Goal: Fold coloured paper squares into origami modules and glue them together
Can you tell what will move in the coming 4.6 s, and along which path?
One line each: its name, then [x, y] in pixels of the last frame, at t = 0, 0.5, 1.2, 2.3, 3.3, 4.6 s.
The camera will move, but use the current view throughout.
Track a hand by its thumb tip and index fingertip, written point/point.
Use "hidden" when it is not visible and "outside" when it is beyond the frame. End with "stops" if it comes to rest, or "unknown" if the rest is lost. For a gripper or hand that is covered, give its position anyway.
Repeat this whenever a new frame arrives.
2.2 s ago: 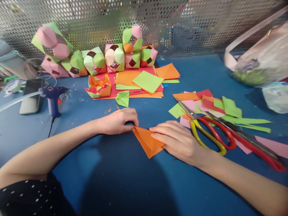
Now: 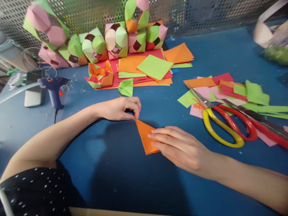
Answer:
orange paper square: [149, 137] [149, 138] [149, 139] [149, 129] [149, 129] [146, 130]
left hand: [136, 118]/[139, 122] [135, 118]/[139, 122] [136, 119]/[139, 123] [144, 146]/[145, 145] [146, 146]/[146, 145] [155, 174]/[146, 153]

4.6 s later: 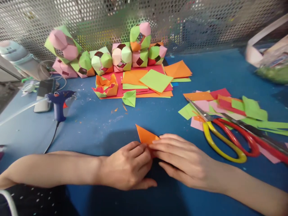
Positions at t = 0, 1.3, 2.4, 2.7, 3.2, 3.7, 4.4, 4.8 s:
orange paper square: [149, 140] [149, 147] [148, 144] [148, 144] [155, 147] [157, 154] [149, 138] [152, 143]
left hand: [158, 187]/[149, 164] [158, 198]/[145, 170] [158, 195]/[146, 169] [158, 197]/[146, 169] [154, 173]/[151, 159] [146, 152]/[152, 138] [138, 127]/[134, 122] [134, 134]/[142, 127]
right hand: [163, 161]/[152, 156] [149, 138]/[136, 130] [154, 183]/[143, 140] [154, 181]/[141, 133] [188, 168]/[180, 153] [173, 145]/[162, 142] [163, 140]/[150, 122] [165, 138]/[158, 124]

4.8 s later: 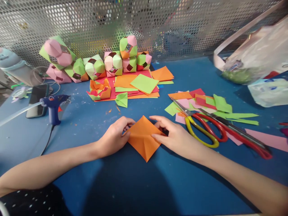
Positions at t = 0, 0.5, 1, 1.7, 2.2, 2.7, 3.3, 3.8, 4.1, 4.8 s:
orange paper square: [144, 138] [146, 140] [144, 141] [145, 137] [144, 142] [140, 147] stops
left hand: [127, 132]/[135, 125] [128, 130]/[135, 128] [128, 133]/[133, 134] [127, 130]/[131, 131] [128, 132]/[133, 133] [126, 132]/[128, 135] [127, 131]/[127, 134] [127, 131]/[129, 135] [126, 131]/[129, 135] [134, 146]/[136, 146]
right hand: [155, 133]/[148, 121] [156, 131]/[152, 134] [157, 137]/[149, 138] [164, 177]/[161, 173] [154, 137]/[149, 136] [154, 154]/[144, 154] [158, 155]/[145, 155] [157, 158]/[147, 158] [157, 159]/[148, 158] [156, 161]/[148, 158]

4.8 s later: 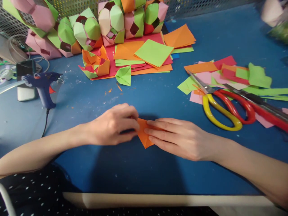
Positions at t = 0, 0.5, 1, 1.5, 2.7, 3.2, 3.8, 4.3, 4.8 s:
orange paper square: [145, 131] [146, 130] [146, 128] [151, 131] [148, 134] [149, 130] [146, 130] [149, 132] [151, 131]
left hand: [136, 129]/[138, 130] [144, 143]/[142, 144] [147, 165]/[145, 152] [150, 172]/[142, 157] [151, 174]/[140, 161] [150, 174]/[141, 159] stops
right hand: [161, 145]/[151, 141] [160, 145]/[152, 142] [161, 145]/[153, 142] [179, 131]/[167, 130] [134, 120]/[127, 117] [170, 129]/[153, 125] [152, 129]/[141, 121] [144, 120]/[135, 119] [176, 83]/[179, 87]

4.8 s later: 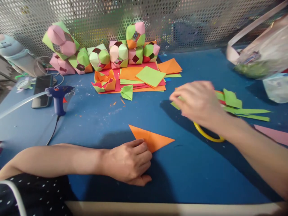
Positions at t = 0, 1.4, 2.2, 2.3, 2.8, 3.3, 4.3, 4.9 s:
orange paper square: [151, 139] [143, 134] [148, 124] [144, 129] [146, 124] [144, 122] [142, 128] [142, 126]
left hand: [151, 179]/[142, 165] [139, 128]/[140, 128] [133, 116]/[130, 118] [131, 115]/[128, 117] [130, 114]/[128, 114] [127, 114]/[130, 114] [130, 119]/[135, 117] [130, 117]/[133, 108]
right hand: [170, 100]/[173, 104] [173, 114]/[166, 112] [155, 119]/[160, 98] [153, 118]/[159, 98] [154, 121]/[160, 98] [155, 123]/[153, 101] [157, 126]/[146, 121] [158, 124]/[152, 122]

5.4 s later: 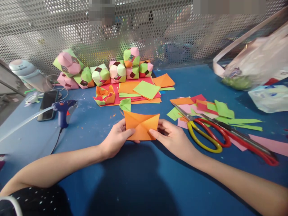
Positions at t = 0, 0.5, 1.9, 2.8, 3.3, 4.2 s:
orange paper square: [141, 127] [136, 127] [137, 135] [136, 136] stops
left hand: [138, 130]/[139, 123] [133, 126]/[134, 120] [131, 129]/[138, 126] [133, 128]/[135, 133] [135, 127]/[137, 126] [133, 124]/[133, 127]
right hand: [151, 130]/[149, 127] [143, 123]/[140, 120] [138, 123]/[141, 123] [137, 128]/[139, 130] [140, 125]/[137, 129] [136, 129]/[134, 125]

